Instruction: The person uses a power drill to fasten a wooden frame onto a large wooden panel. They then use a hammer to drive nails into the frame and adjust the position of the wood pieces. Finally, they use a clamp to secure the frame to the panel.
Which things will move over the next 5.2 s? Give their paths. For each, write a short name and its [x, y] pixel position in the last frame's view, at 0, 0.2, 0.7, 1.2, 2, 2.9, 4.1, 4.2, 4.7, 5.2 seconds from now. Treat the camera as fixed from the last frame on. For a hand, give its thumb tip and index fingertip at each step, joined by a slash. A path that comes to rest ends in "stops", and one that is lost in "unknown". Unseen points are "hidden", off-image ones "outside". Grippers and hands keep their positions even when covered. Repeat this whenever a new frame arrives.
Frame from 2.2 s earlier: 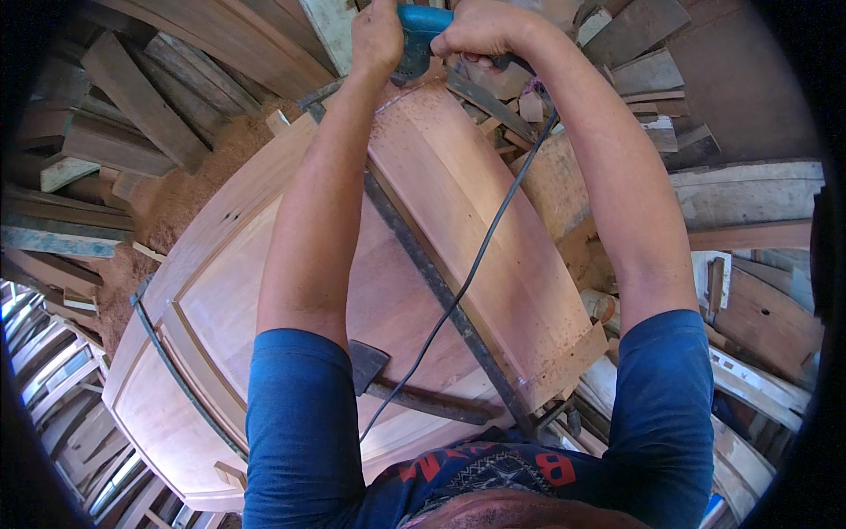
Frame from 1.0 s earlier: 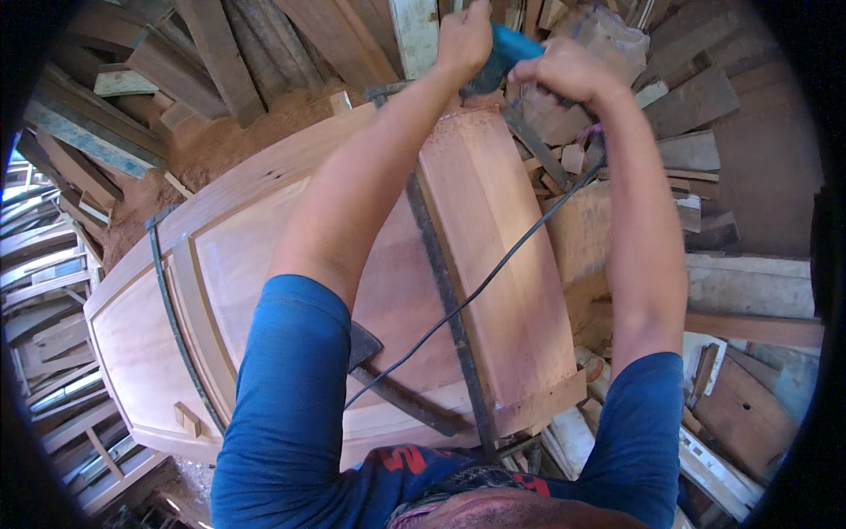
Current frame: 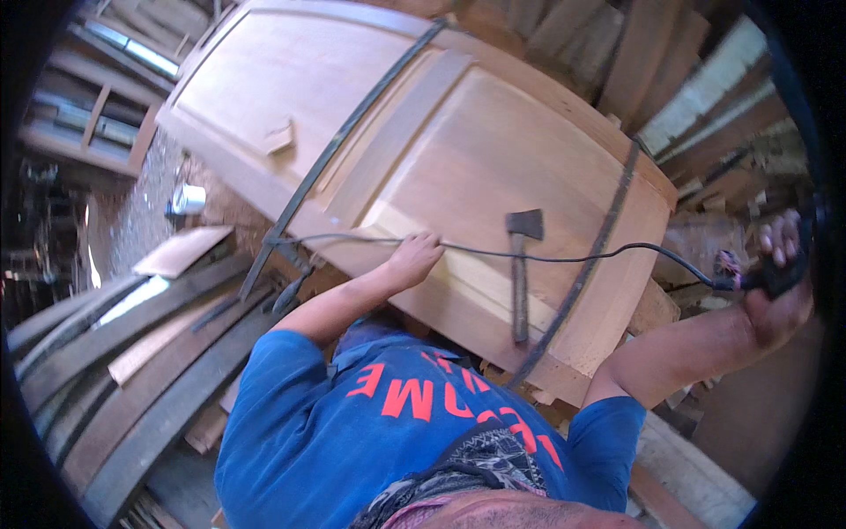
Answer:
teal corded power drill: [801, 225] [795, 152] [365, 185] [348, 231] [340, 230] [339, 221] [339, 227] [340, 228] [329, 226] [327, 221]
left hand: [429, 262]/[438, 252] [430, 250]/[435, 243] [261, 374]/[265, 372] [310, 259]/[289, 228] [329, 220]/[327, 218] [322, 208]/[323, 206] [322, 216]/[324, 209] [322, 218]/[327, 207] [313, 216]/[328, 209] [306, 214]/[327, 207]

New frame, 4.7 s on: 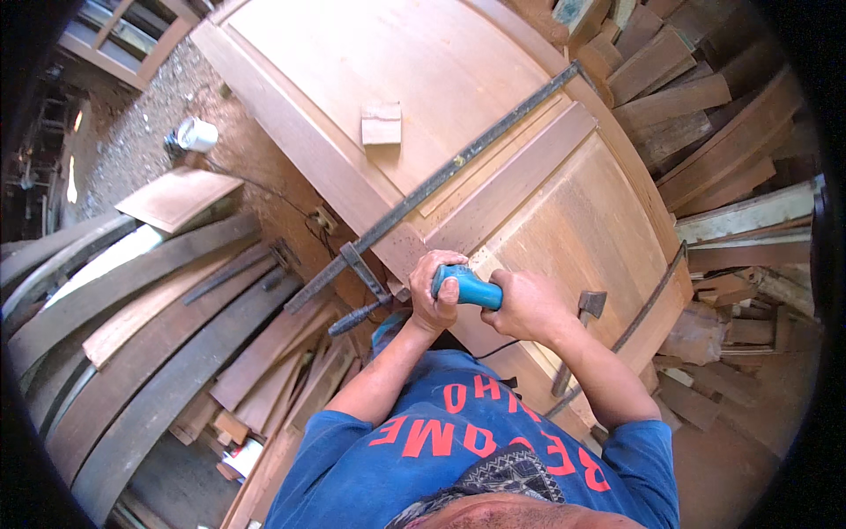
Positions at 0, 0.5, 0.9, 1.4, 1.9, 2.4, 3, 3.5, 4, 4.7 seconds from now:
teal corded power drill: [460, 284] [455, 276] [451, 278] [471, 287] [676, 102] [650, 97] [637, 94] [640, 101] [635, 96] [633, 95]
left hand: [457, 278]/[459, 262] [444, 268]/[452, 254] [443, 268]/[451, 252] [456, 266]/[466, 257] [671, 51]/[649, 62] [657, 63]/[642, 75] [644, 62]/[632, 75] [647, 71]/[637, 84] [640, 70]/[628, 76] [639, 67]/[629, 79]
right hand: [492, 311]/[500, 294] [485, 305]/[495, 292] [482, 304]/[487, 290] [498, 319]/[506, 304] [680, 129]/[683, 146] [655, 107]/[659, 124] [642, 104]/[646, 119] stops

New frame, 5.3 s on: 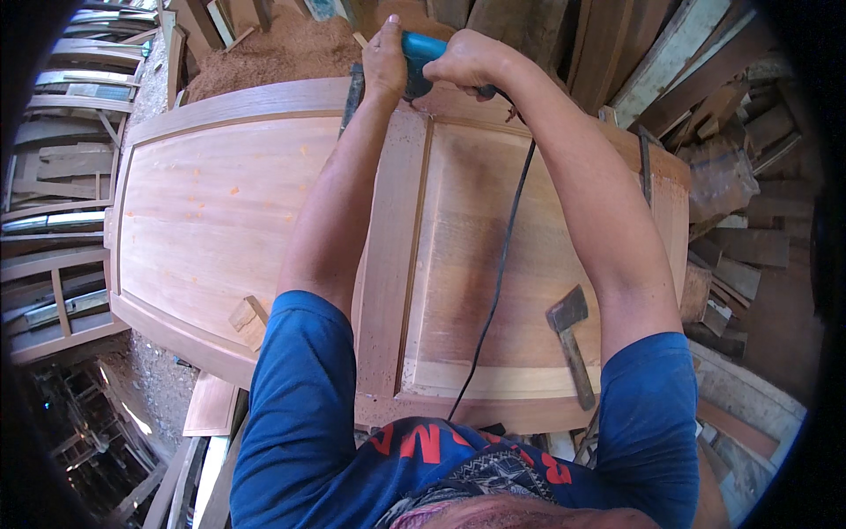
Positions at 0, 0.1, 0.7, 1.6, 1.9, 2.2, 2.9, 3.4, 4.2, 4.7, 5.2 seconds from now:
teal corded power drill: [418, 58] [418, 59] [419, 62] [413, 61] [417, 68] [418, 66] [503, 223] [532, 226] [530, 239] stops
left hand: [393, 16]/[407, 36] [393, 16]/[407, 37] [396, 23]/[406, 35] [401, 266]/[378, 243] [403, 261]/[380, 237] [404, 263]/[380, 240] [403, 261]/[380, 238] [403, 267]/[379, 242] stops
right hand: [432, 77]/[459, 85] [431, 77]/[459, 84] [432, 79]/[456, 86] [432, 81]/[454, 87] [434, 92]/[456, 95] [435, 85]/[456, 89] [519, 299]/[520, 252] [485, 243]/[497, 209] [418, 129]/[445, 117] [433, 134]/[442, 123] [455, 90]/[452, 79]

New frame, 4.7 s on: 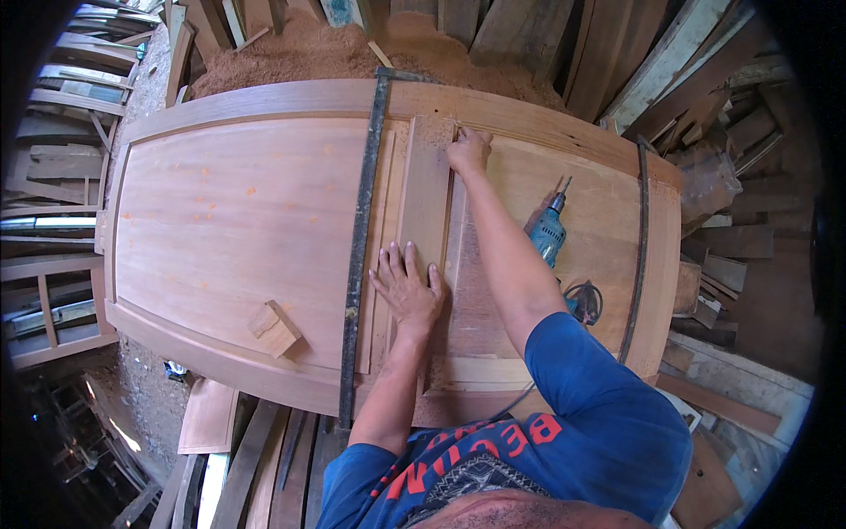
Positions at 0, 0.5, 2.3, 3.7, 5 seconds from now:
left hand: [432, 269]/[408, 245] [430, 269]/[407, 246] [670, 438]/[678, 425] [453, 398]/[454, 395] [454, 413]/[453, 409]
right hand: [452, 141]/[459, 131] [478, 100]/[474, 90] outside [425, 404]/[420, 402] [434, 385]/[429, 387]

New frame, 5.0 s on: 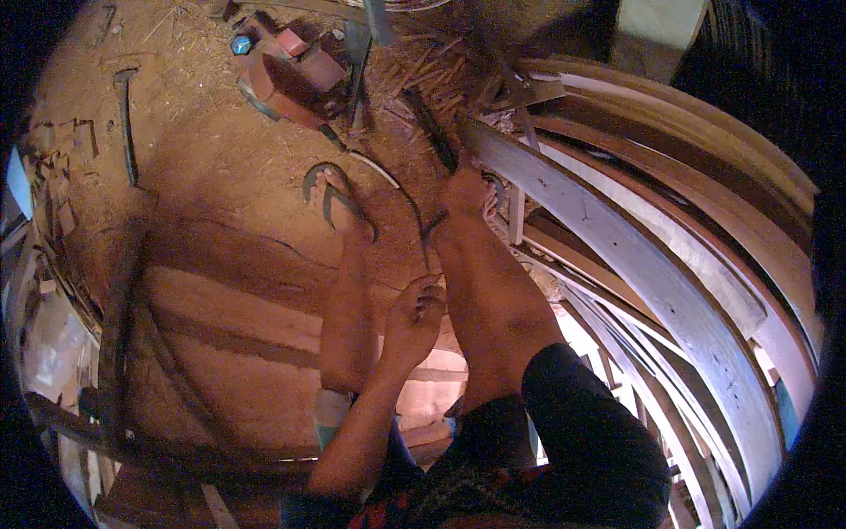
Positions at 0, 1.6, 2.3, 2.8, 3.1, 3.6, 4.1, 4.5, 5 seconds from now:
long dark metal blade tool: [430, 128] [315, 76] [317, 47] stops
left hand: [440, 303]/[438, 280] [413, 282]/[409, 267] [425, 286]/[426, 274] [426, 284]/[427, 273] [425, 285]/[426, 274] [426, 284]/[426, 272] [426, 283]/[427, 268] [404, 274]/[397, 262] [376, 251]/[400, 253]
right hand: [445, 173]/[456, 169] [331, 111]/[313, 125] [450, 88]/[445, 58] [429, 67]/[417, 45] [418, 65]/[414, 50] [407, 87]/[396, 72] [430, 139]/[421, 123] [415, 164]/[420, 143] [396, 298]/[402, 268]

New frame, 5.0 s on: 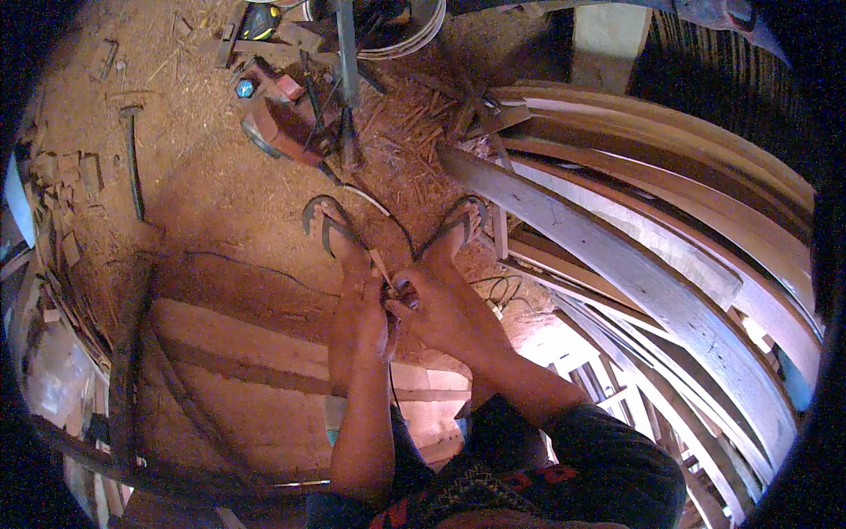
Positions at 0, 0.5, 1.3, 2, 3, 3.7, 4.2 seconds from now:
bunch of small wooden pegs: [383, 274] [387, 275] [392, 288] [397, 291] [392, 296] [367, 273] [372, 277]
left hand: [373, 271]/[395, 271] [379, 273]/[386, 267] [406, 289]/[403, 286] [411, 293]/[413, 286] [405, 286]/[392, 265] [363, 272]/[364, 261] [369, 276]/[379, 272]
right hand: [396, 307]/[398, 281] [380, 269]/[383, 264] [382, 135]/[373, 117] [414, 117]/[433, 124] [413, 158]/[432, 144] [401, 304]/[398, 271] [405, 170]/[408, 156]

